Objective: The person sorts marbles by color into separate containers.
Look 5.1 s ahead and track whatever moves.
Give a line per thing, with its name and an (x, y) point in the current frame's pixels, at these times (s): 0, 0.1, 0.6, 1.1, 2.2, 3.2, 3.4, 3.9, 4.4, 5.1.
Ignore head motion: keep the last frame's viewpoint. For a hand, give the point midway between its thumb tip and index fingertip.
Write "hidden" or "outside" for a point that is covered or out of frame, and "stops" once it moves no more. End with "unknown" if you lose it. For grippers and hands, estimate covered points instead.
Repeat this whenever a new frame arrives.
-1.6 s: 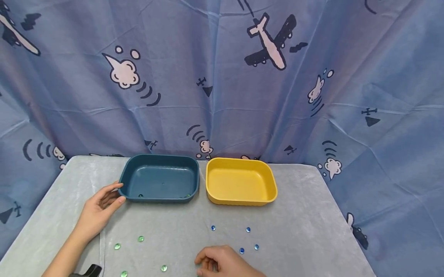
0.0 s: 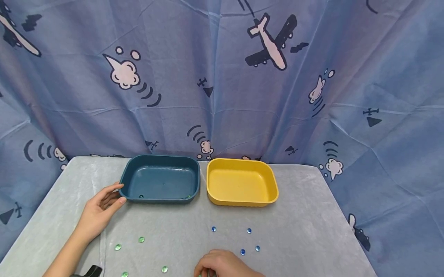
green glass marble: hidden (200, 275) (197, 269) (187, 251) (177, 205) (172, 182) (173, 181) (132, 192) stops
right hand: outside outside (204, 268) (197, 250) (190, 204) (186, 181) (186, 180) (186, 180) (185, 182) (185, 196)

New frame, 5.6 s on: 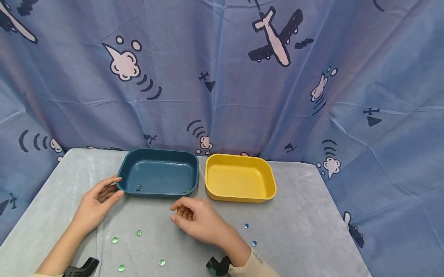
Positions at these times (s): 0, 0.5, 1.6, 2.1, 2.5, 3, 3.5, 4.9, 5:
green glass marble: (162, 262) (162, 262) (162, 262) (162, 262) (161, 262) (161, 262) (160, 255) (165, 209) (165, 205)
right hand: (178, 215) (171, 241) (168, 258) (168, 261) (166, 264) (167, 264) (168, 257) (173, 209) (173, 205)

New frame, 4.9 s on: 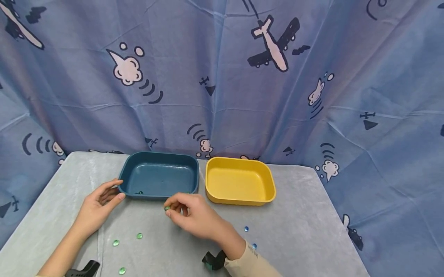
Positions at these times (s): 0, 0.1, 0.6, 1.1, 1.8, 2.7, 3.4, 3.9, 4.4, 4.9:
green glass marble: (167, 209) (167, 205) (169, 189) (172, 179) (177, 178) (146, 188) (146, 188) (146, 188) hidden hidden
right hand: (173, 211) (173, 207) (175, 191) (179, 181) (184, 179) (178, 182) (168, 188) (153, 203) (145, 220) (142, 230)

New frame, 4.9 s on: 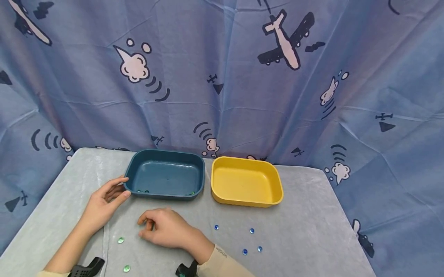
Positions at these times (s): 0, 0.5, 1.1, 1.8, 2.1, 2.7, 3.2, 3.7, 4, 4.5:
green glass marble: (144, 234) (144, 234) (143, 233) (142, 234) (142, 230) (149, 216) (161, 202) (180, 185) (186, 183) (185, 184)
right hand: (147, 229) (146, 234) (148, 237) (148, 237) (148, 233) (155, 219) (166, 204) (184, 188) (190, 186) (190, 187)

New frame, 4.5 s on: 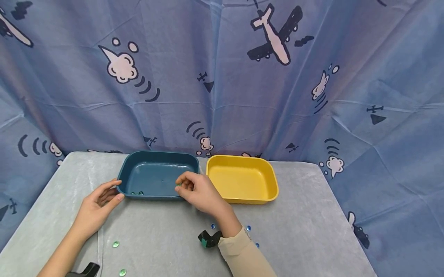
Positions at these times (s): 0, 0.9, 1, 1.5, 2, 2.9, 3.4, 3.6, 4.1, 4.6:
green glass marble: (179, 185) (164, 194) (162, 195) hidden hidden hidden hidden hidden hidden hidden
right hand: (184, 187) (183, 186) (181, 187) (159, 199) (137, 212) (115, 241) (117, 246) stops

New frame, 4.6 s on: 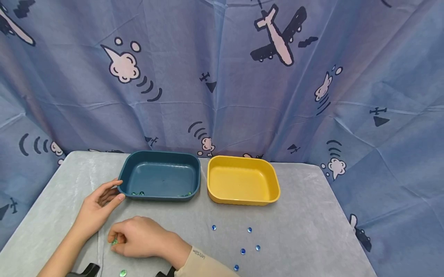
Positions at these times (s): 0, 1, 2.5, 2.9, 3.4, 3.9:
green glass marble: (114, 242) (142, 197) (172, 180) (150, 195) stops
right hand: (120, 245) (147, 199) (177, 180) (176, 181) (175, 182) (167, 189)

